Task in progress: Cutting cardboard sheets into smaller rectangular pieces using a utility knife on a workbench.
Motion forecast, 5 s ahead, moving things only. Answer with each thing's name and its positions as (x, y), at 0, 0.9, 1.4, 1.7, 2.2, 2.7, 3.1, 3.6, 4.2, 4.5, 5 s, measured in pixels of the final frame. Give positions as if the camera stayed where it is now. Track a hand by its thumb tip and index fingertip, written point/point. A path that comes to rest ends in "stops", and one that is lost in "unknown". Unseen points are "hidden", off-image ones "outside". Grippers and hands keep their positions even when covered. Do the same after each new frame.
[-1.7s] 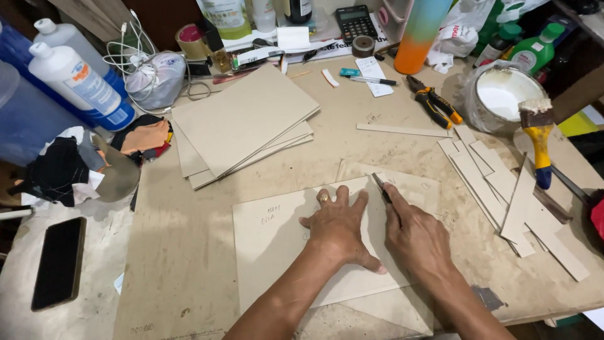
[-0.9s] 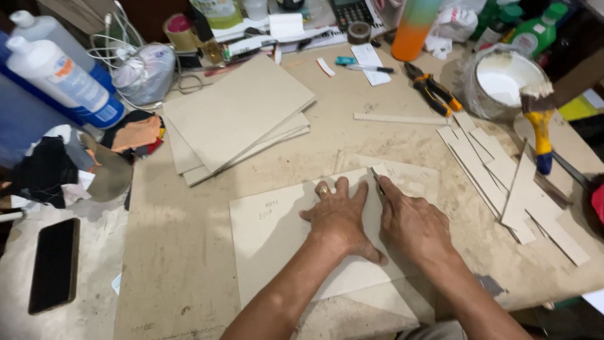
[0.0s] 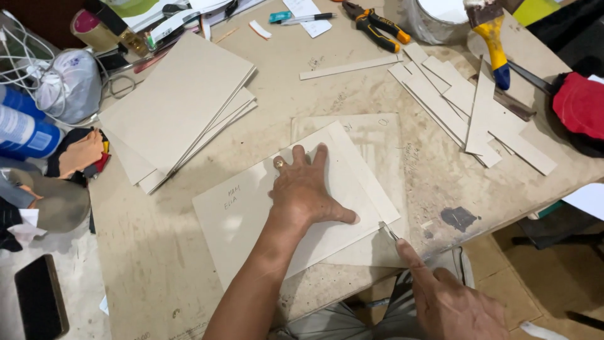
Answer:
black and grey utility knife: (397, 241) (401, 209) (339, 142) (334, 143) (364, 190) (395, 200) (417, 207) (343, 142) (335, 145) (366, 194) (406, 248)
left hand: (359, 222)/(321, 147) (360, 225)/(320, 148) (347, 226)/(318, 152) (345, 227)/(318, 151) (354, 227)/(318, 148) (353, 226)/(317, 149) (354, 225)/(318, 145) (346, 227)/(319, 151) (345, 226)/(318, 148) (357, 222)/(319, 144) (358, 223)/(321, 145)
right hand: (415, 286)/(402, 241) (407, 229)/(402, 196) (350, 158)/(341, 138) (344, 155)/(336, 140) (372, 203)/(359, 180) unknown

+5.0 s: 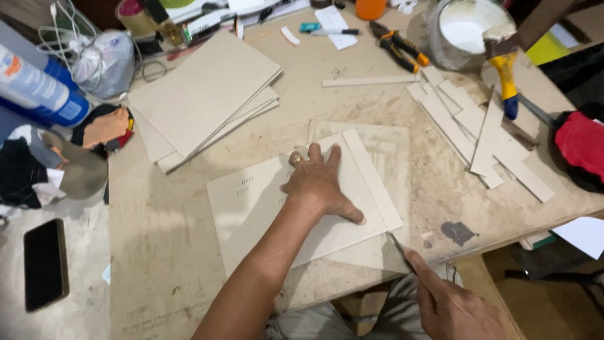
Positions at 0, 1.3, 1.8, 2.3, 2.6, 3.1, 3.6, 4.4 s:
black and grey utility knife: (404, 255) (349, 149) (373, 143) (361, 150) (351, 151) (353, 160) (396, 246) (369, 162)
left hand: (362, 224)/(335, 148) (350, 223)/(332, 150) (355, 223)/(331, 151) (354, 224)/(332, 151) (352, 224)/(333, 151) (348, 220)/(331, 150) (365, 222)/(337, 147) (362, 224)/(335, 150)
right hand: (423, 286)/(410, 248) (357, 157)/(350, 142) (370, 156)/(367, 134) (361, 160)/(364, 145) (356, 160)/(353, 145) (363, 163)/(352, 150) (413, 276)/(400, 235) (376, 174)/(368, 152)

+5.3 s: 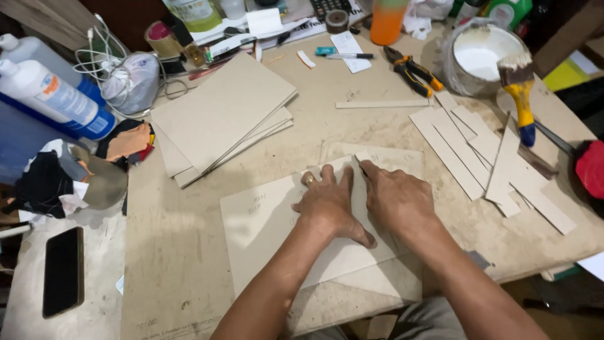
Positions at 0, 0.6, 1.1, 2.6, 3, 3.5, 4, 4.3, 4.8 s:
black and grey utility knife: (364, 173) (409, 272) (442, 258) (384, 215) (413, 281) (436, 216) (367, 172) (361, 170) (387, 223)
right hand: (373, 179)/(365, 170) (433, 311)/(416, 268) (441, 274)/(443, 244) (393, 226)/(384, 208) (427, 317)/(418, 270) (437, 232)/(433, 201) (376, 183)/(370, 165) (373, 183)/(366, 167) (400, 239)/(388, 210)

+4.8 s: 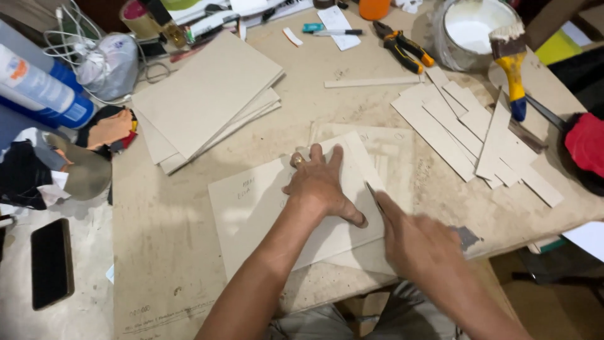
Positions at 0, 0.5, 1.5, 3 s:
black and grey utility knife: (377, 203) (405, 258) (355, 154) (417, 215)
right hand: (391, 218)/(379, 190) (420, 294)/(408, 252) (364, 167)/(358, 149) (426, 227)/(421, 199)

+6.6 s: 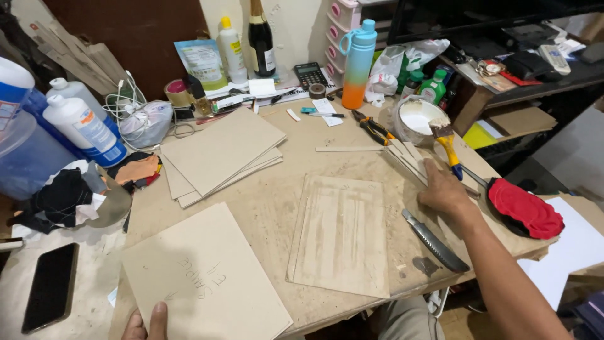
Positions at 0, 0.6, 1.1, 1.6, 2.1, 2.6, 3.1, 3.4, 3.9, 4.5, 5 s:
stack of cardboard sheets with handwriting: (203, 283) (202, 281) (206, 291) (196, 313) outside outside (266, 253) (234, 255) (209, 263) (213, 260) (222, 257)
bundle of cardboard offcut strips: (425, 170) (531, 123) (506, 172) (398, 167) (152, 316) (113, 293) stops
left hand: (161, 305)/(164, 315) (159, 305)/(158, 300) (160, 307)/(158, 302) (139, 339)/(135, 320) outside outside (216, 328)/(205, 321) (166, 303)/(144, 288) (163, 296)/(120, 286) (155, 292)/(131, 279) (155, 299)/(134, 280)
right hand: (425, 199)/(424, 161) (485, 153)/(490, 147) (473, 171)/(466, 170) (379, 204)/(384, 221) (185, 302)/(175, 291) (179, 300)/(156, 282) (337, 256)/(352, 268) (304, 232)/(296, 215) (264, 240)/(273, 199) (270, 230)/(265, 209) (278, 224)/(297, 224)

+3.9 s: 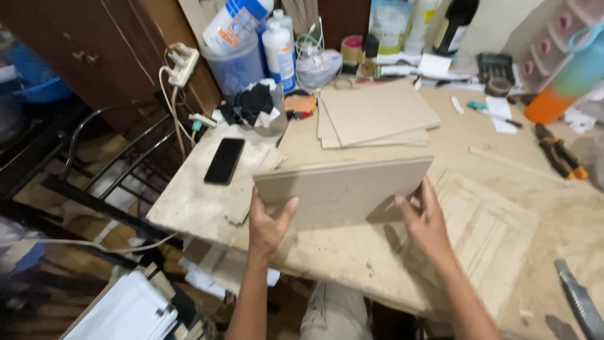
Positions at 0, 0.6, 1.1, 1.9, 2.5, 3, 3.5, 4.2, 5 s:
stack of cardboard sheets with handwriting: (342, 194) (343, 193) (348, 196) (386, 203) (394, 227) (396, 249) (422, 238) (426, 239) (428, 241)
left hand: (298, 200)/(272, 177) (292, 194)/(278, 177) (292, 199)/(280, 179) (326, 195)/(298, 166) (334, 205)/(309, 175) (389, 200)/(390, 181) (423, 188)/(420, 173) (425, 193)/(426, 179) (420, 195)/(422, 178)
right hand: (393, 199)/(415, 168) (398, 194)/(399, 175) (402, 196)/(421, 205) (445, 194)/(442, 194) (482, 278)/(462, 238) unknown

